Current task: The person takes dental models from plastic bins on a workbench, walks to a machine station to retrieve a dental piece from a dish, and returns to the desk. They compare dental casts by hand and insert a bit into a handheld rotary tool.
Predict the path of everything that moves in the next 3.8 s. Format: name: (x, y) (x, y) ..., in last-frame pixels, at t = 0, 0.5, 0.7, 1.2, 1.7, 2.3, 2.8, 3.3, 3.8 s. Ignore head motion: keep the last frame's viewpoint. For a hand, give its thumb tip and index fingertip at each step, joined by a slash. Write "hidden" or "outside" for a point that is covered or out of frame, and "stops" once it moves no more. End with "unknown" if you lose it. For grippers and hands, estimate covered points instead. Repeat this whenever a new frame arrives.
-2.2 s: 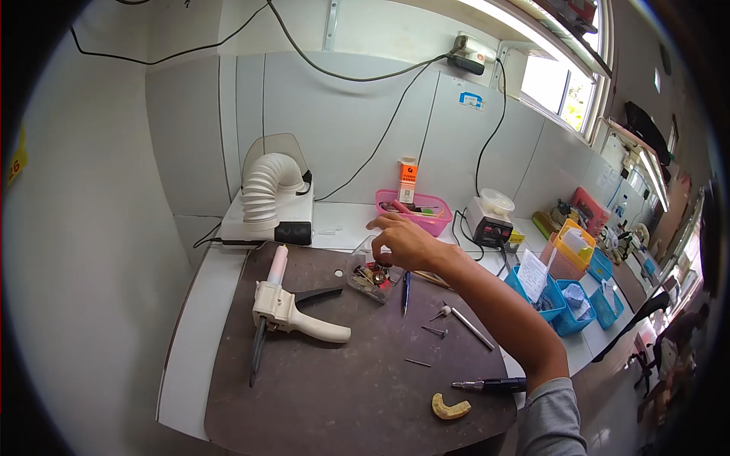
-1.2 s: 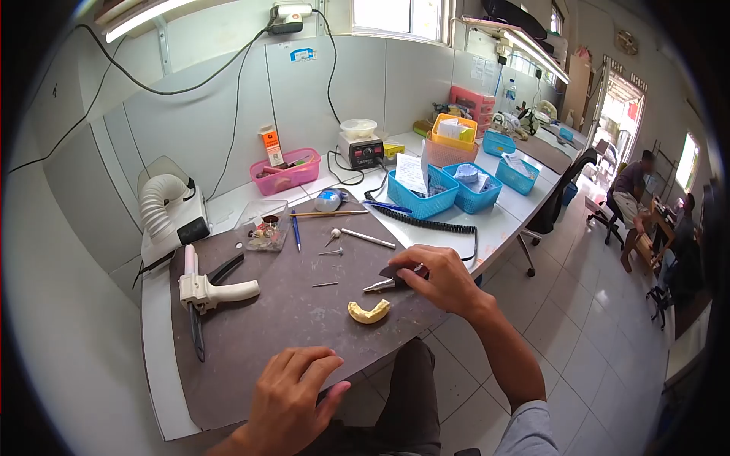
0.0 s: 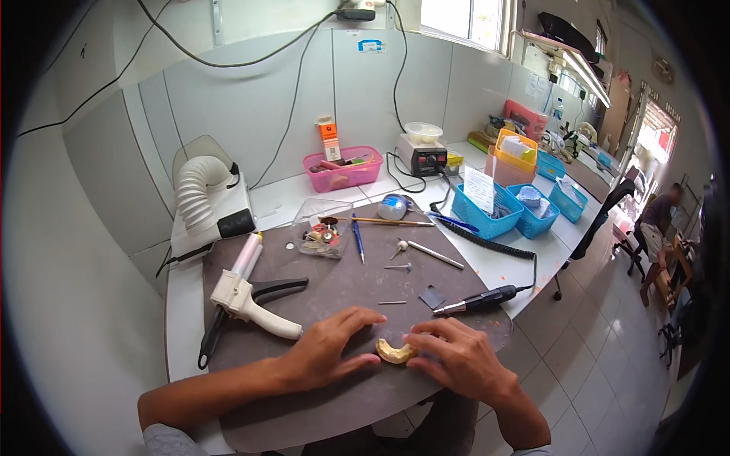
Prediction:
white and black dispensing gun: (234, 294) (232, 294) (231, 293) (240, 283) (229, 272) (235, 269) stops
left hand: (378, 364)/(385, 322) (371, 362)/(388, 330) (370, 367)/(391, 335) (367, 373)/(383, 337) (225, 241)/(216, 242) (210, 265)/(203, 266) (208, 271)/(199, 270) (207, 266)/(198, 271) (203, 264)/(195, 271)
right hand: (417, 356)/(412, 338) (277, 336)/(288, 321) (263, 326)/(270, 319) (375, 355)/(388, 338) (506, 320)/(510, 323) (504, 316)/(509, 317) (508, 301)/(513, 301) stops

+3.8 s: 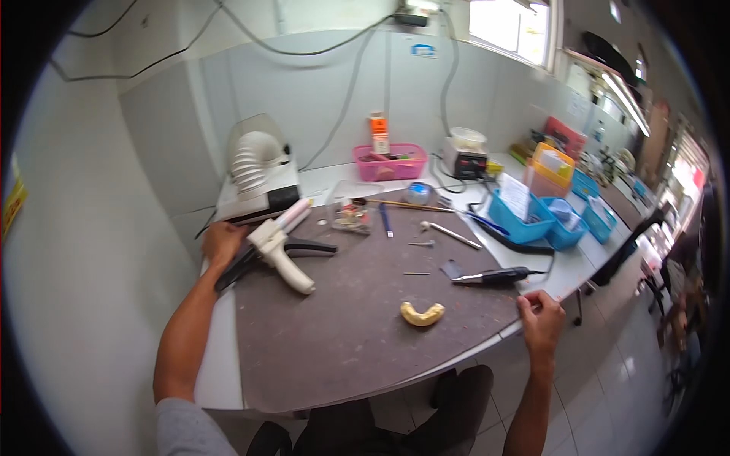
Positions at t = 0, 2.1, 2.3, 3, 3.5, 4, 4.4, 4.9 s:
gray-brown work mat: (365, 287) (381, 277) stops

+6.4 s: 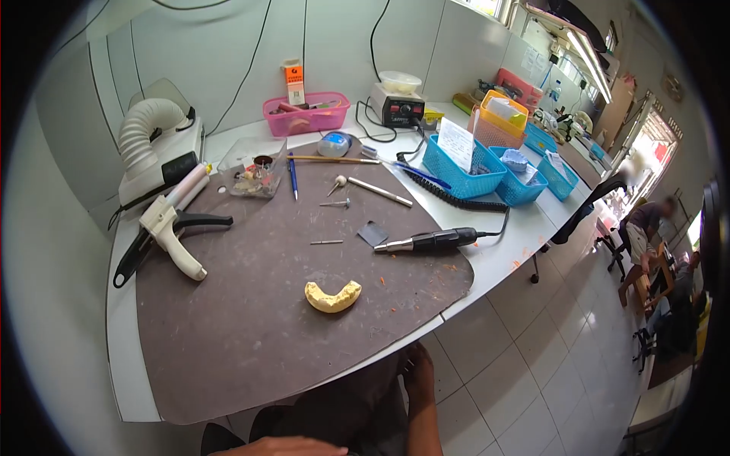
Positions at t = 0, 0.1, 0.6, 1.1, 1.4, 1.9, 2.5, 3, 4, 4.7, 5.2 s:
yellow dental arch cast: (332, 302) (332, 302) (332, 302) (332, 302) (337, 299) (329, 301) (321, 305) (311, 302) (323, 298) (314, 301) (314, 301)
black rotary handpiece: (431, 241) (431, 241) (431, 241) (431, 241) (431, 241) (431, 241) (431, 241) (431, 241) (431, 241) (426, 243) (415, 249)
left hand: outside/(339, 450) outside (294, 375)/(311, 334) (333, 323)/(349, 278) (326, 319)/(343, 271) (317, 318)/(321, 296) (311, 312)/(312, 302) (300, 303)/(306, 295) (304, 310)/(303, 298) (304, 312)/(308, 270) (219, 165)/(227, 136)
right hand: (415, 349)/(410, 344) (425, 347)/(423, 341) (518, 276)/(519, 267) (389, 223)/(385, 212) (384, 219)/(381, 206) (355, 308)/(349, 286) (334, 318)/(342, 299) (324, 313)/(333, 297) (431, 236)/(435, 221) (421, 248)/(423, 230) (426, 254)/(418, 237)

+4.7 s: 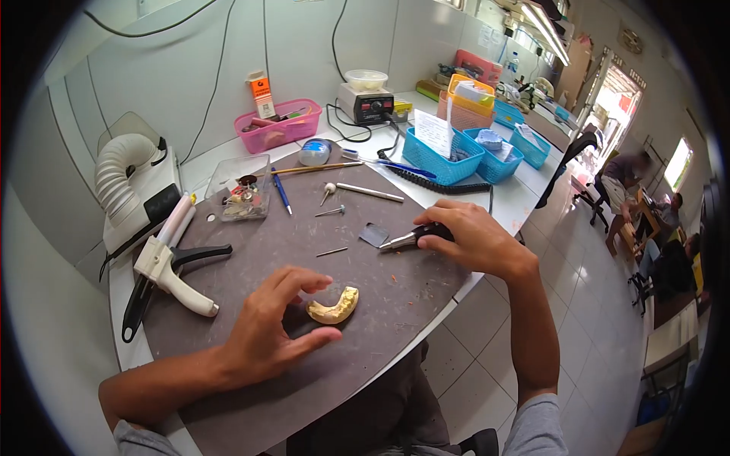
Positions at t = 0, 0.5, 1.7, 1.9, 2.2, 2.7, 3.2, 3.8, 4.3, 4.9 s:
clear plastic box of burs: (241, 194) (241, 194) (250, 203) (246, 201) (244, 210) (244, 208) (227, 198) stops
black rotary handpiece: (424, 235) (416, 242) (407, 245) (407, 245) (407, 245) (407, 245) (407, 245) (407, 245) (423, 219) (372, 146)
thin metal rotary bit: hidden hidden hidden hidden hidden hidden (327, 145) (331, 121) (303, 119) (299, 116)
left hand: (332, 326)/(328, 284) (211, 195)/(213, 163) (216, 186)/(221, 155) (216, 187)/(221, 153) (218, 190)/(221, 153) (215, 190)/(220, 156) (320, 183)/(320, 134) (341, 137)/(339, 101) (310, 117)/(316, 112) (282, 107)/(294, 110)
right hand: (424, 241)/(422, 223) (429, 246)/(418, 231) (364, 197)/(354, 182) (275, 174)/(271, 169) (242, 183)/(247, 184) (236, 165)/(237, 163) (331, 128)/(340, 135) (424, 212)/(421, 204) (429, 227)/(423, 208) (363, 163)/(368, 132)

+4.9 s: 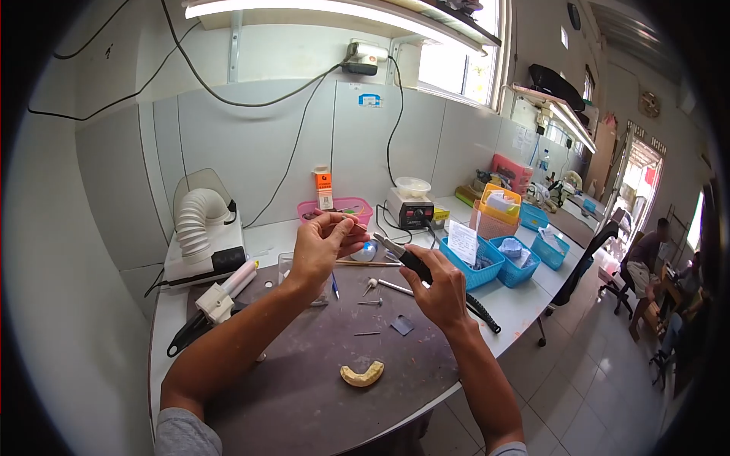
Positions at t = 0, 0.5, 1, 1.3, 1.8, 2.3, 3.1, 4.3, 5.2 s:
black rotary handpiece: (411, 260) (413, 266) (413, 269) (413, 271) (412, 271) (411, 272) (411, 275) (433, 241) (488, 239)
thin metal rotary bit: (360, 226) (369, 238) (371, 240) (370, 242) (370, 243) (369, 247) (359, 254) (389, 212) (446, 221)
left hand: (349, 217)/(357, 220) (358, 226)/(364, 230) (361, 229)/(366, 232) (370, 241)/(376, 244) (367, 244)/(371, 242) (368, 248)/(371, 248) (360, 250)/(362, 252) (472, 268)/(473, 270) (460, 288)/(458, 279)

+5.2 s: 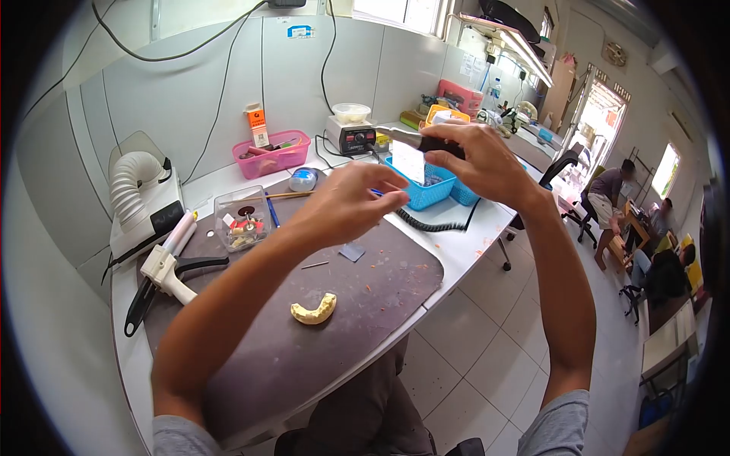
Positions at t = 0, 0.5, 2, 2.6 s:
black rotary handpiece: (431, 144) (408, 227) (402, 241) (402, 241)
thin metal rotary bit: (381, 129) (360, 215) (360, 223) (360, 223)
left hand: (405, 200)/(402, 192) (291, 317)/(296, 277) (284, 332)/(297, 319) (288, 325)/(301, 309)
right hand: (424, 159)/(423, 138) (403, 240)/(405, 220) (391, 369)/(395, 347) (410, 425)/(414, 406)

